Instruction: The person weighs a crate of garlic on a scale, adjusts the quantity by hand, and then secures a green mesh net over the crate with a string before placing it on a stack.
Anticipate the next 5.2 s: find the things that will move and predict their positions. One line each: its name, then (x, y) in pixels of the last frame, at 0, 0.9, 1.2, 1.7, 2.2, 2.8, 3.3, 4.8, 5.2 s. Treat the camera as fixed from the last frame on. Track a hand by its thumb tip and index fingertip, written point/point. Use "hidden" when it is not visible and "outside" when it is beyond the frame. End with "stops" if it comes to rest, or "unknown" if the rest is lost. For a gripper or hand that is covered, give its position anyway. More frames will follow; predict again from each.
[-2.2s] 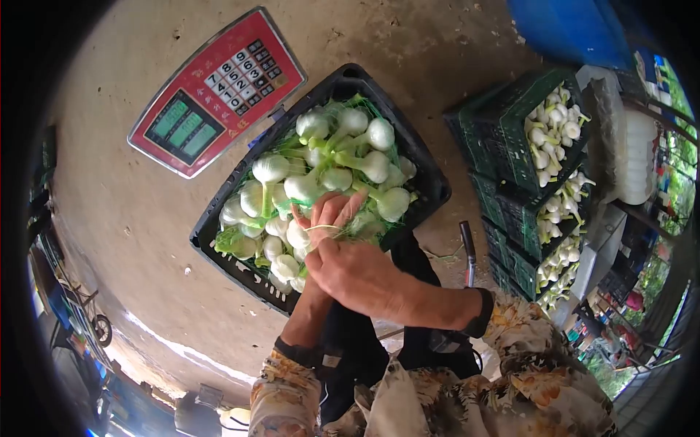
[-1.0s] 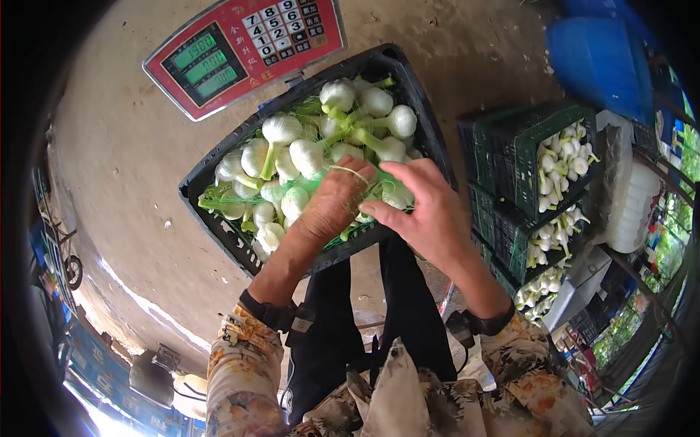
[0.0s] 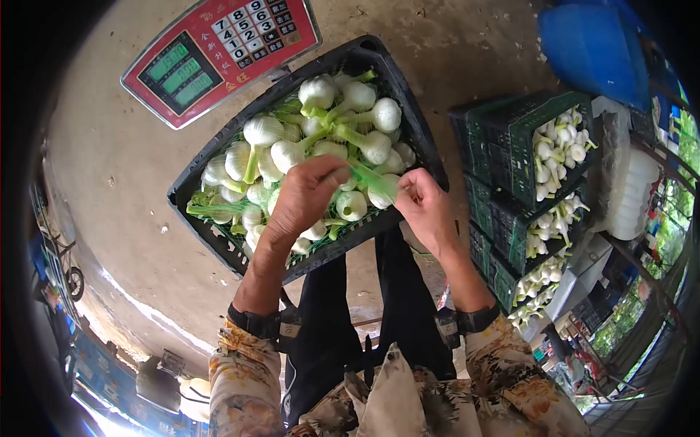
black plastic crate of garlic: (308, 162) (308, 162) (308, 162) (285, 163) (279, 175) (437, 356) (401, 369) hidden hidden
green mesh net with drawstring: (359, 177) (337, 178) (331, 183) (312, 196) (312, 196) (312, 196) (312, 196) hidden hidden
left hand: (343, 174)/(344, 169) (343, 164)/(342, 163) (344, 174)/(335, 174) (193, 233)/(179, 224) (231, 176)/(226, 177) (461, 377)/(460, 364) (430, 374)/(431, 370) (542, 209)/(536, 209) (534, 175)/(530, 179)
right hand: (401, 193)/(407, 189) (478, 239)/(485, 242) (505, 259)/(509, 261) (468, 147)/(471, 142) (456, 242)/(459, 237) (466, 409)/(462, 408) (422, 399)/(419, 402) (601, 194)/(601, 190) (589, 141)/(589, 141)

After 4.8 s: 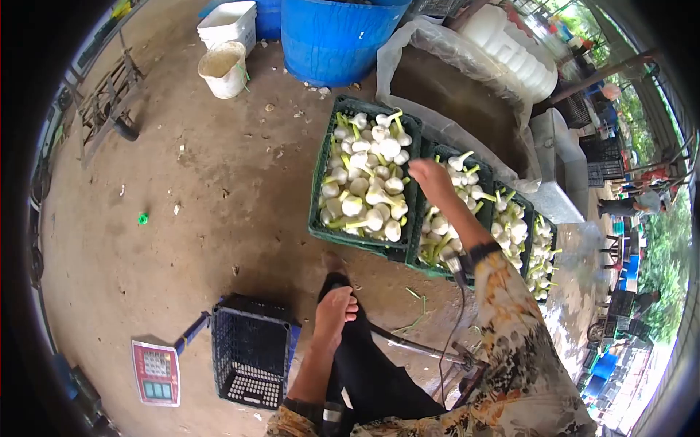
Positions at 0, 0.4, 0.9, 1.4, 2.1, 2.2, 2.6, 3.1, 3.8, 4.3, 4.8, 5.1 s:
black plastic crate of garlic: (366, 175) (366, 175) (367, 170) (361, 178) (239, 378) (237, 381) stops
left hand: (346, 293)/(351, 291) (349, 246)/(355, 248) (358, 238)/(354, 242) (343, 239)/(338, 240) outside/(236, 432) (224, 436)/(233, 430) outside (285, 406)/(298, 405) (131, 121)/(137, 131) outside (339, 32)/(336, 41) (326, 32)/(329, 42)
right hand: (412, 172)/(411, 165) (380, 126)/(381, 126) (355, 73)/(361, 68) (355, 99)/(365, 94) (210, 317)/(227, 316) (206, 325)/(224, 322) (236, 303)/(242, 296) (426, 117)/(432, 124) (311, 10)/(320, 31) outside (371, 26)/(367, 30) (351, 25)/(342, 28)

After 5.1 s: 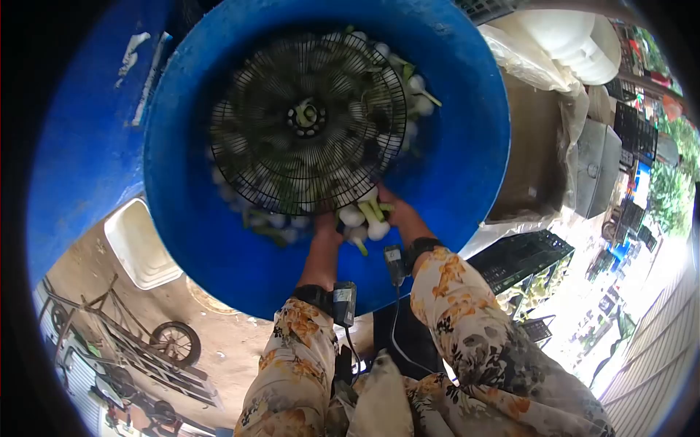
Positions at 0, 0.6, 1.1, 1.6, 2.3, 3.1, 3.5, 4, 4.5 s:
handful of wet garlic bulbs: (363, 216) (346, 201) (320, 213) (303, 221) (420, 398) outside hidden hidden hidden
left hand: (323, 194)/(335, 195) (337, 203)/(337, 195) (300, 201)/(288, 184) (297, 188)/(305, 197) (441, 405)/(427, 350) outside (427, 409)/(425, 406) (471, 367)/(474, 370) (471, 387)/(470, 385)
right hand: (367, 178)/(352, 187) (346, 226)/(343, 218) (359, 177)/(368, 173) (317, 202)/(304, 203) (446, 412)/(425, 388) outside (397, 427)/(392, 421) (350, 422)/(345, 418) (400, 433)/(396, 429)

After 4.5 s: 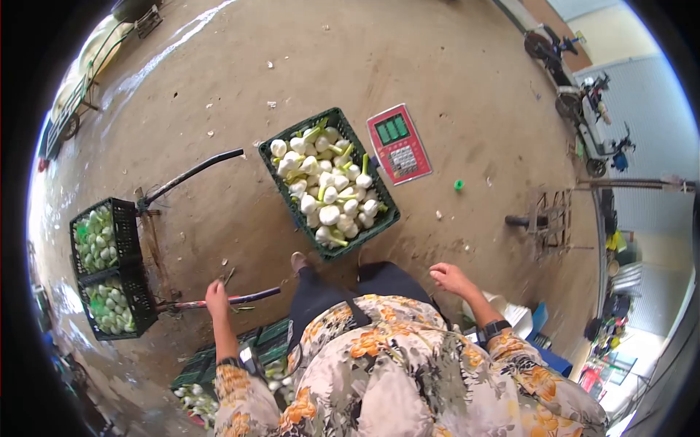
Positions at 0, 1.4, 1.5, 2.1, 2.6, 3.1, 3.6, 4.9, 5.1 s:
small bunch of garlic bulbs: hidden (332, 208) (336, 226) hidden hidden hidden hidden hidden hidden
garlic bulb with green stalk: hidden hidden hidden hidden (341, 184) (347, 187) (368, 352) hidden hidden
scrap of garlic skin: hidden hidden hidden hidden hidden hidden hidden (306, 188) (340, 201)
left hand: (220, 282)/(221, 281) (348, 189)/(352, 193) (343, 207)/(338, 215) (228, 169)/(227, 170) (173, 133)/(173, 136) (186, 139)/(188, 142) (217, 158)/(217, 161) (318, 164)/(324, 162) (311, 165)/(318, 162)
right hand: (432, 274)/(430, 271) (322, 205)/(343, 194) (327, 219)/(348, 214) (333, 342)/(340, 344) (326, 192)/(335, 186) (332, 196)/(341, 189) (355, 355)/(373, 365) (311, 191)/(316, 186) (306, 198)/(309, 196)

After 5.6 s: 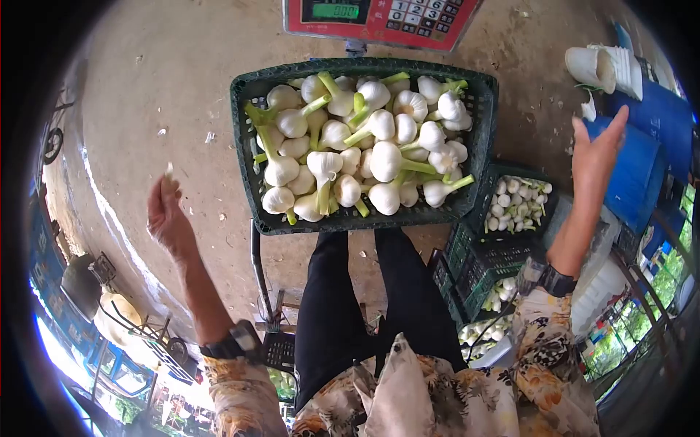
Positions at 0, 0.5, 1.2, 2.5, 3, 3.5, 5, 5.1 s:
green mesh net with drawstring: (361, 67) (361, 67) (361, 67) (361, 67) (361, 67) (361, 67) (399, 91) (381, 79)
left hand: (170, 185)/(164, 176) (270, 206)/(258, 185) (326, 169)/(319, 147) (283, 210)/(276, 179) (303, 178)/(279, 154) (274, 179)/(257, 155) (199, 71)/(213, 82) (232, 127)/(228, 132)
right hand: (593, 117)/(617, 105) (339, 183)/(330, 156) (315, 122)/(323, 100) (357, 172)/(365, 138) (457, 99)/(460, 100) (513, 107)/(521, 102) (488, 152)/(501, 136) (519, 153)/(531, 134)

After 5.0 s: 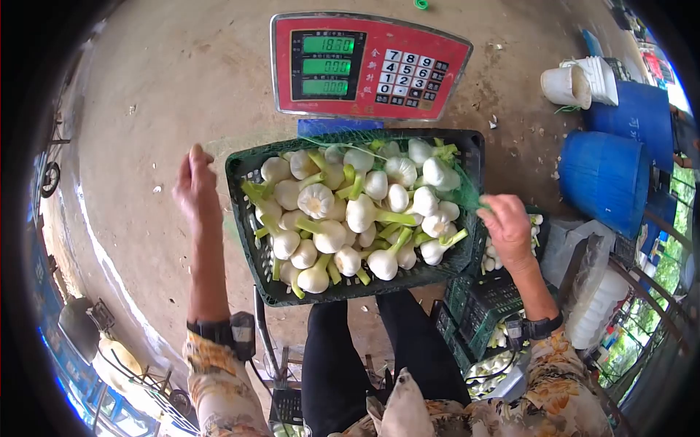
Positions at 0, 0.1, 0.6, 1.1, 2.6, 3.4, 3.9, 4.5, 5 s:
green mesh net with drawstring: (388, 155) (371, 146) (388, 143) (449, 162) hidden (355, 202) (356, 196) (376, 193) (369, 207)
left hand: (195, 149)/(210, 160) (234, 212)/(230, 216) (249, 281)/(256, 268) (233, 286)/(242, 288) unknown
right hand: (479, 214)/(490, 196) (508, 212)/(519, 188) (486, 238)/(478, 237) (479, 244)/(481, 258) unknown

